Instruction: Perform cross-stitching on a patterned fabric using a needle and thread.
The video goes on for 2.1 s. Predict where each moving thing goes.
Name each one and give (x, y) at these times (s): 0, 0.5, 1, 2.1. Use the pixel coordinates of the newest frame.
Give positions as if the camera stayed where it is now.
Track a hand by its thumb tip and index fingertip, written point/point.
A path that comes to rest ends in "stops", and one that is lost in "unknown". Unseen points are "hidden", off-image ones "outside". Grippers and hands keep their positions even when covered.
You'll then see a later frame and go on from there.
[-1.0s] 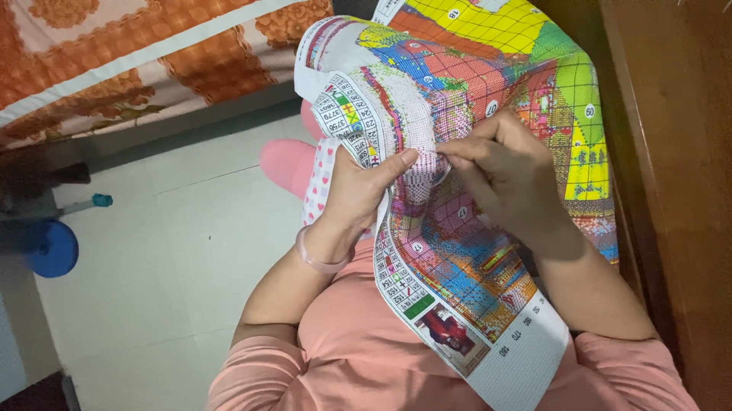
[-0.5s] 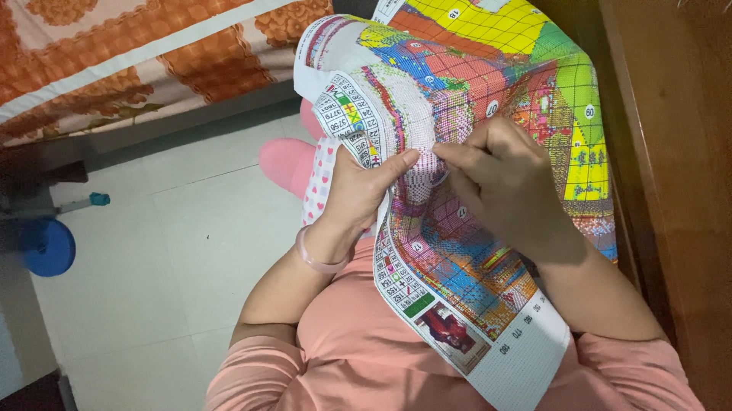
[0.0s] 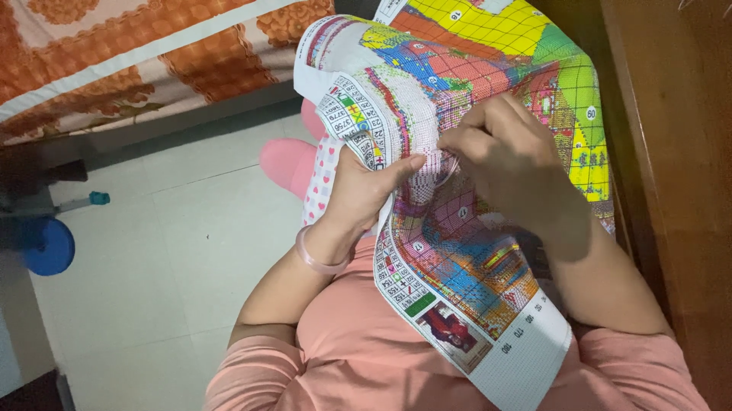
left hand: (422, 156)/(404, 119) (420, 154)/(402, 116) (419, 132)/(404, 117) (423, 150)/(409, 126)
right hand: (447, 139)/(442, 138) (449, 137)/(438, 139) (438, 159)/(437, 151) (446, 136)/(450, 143)

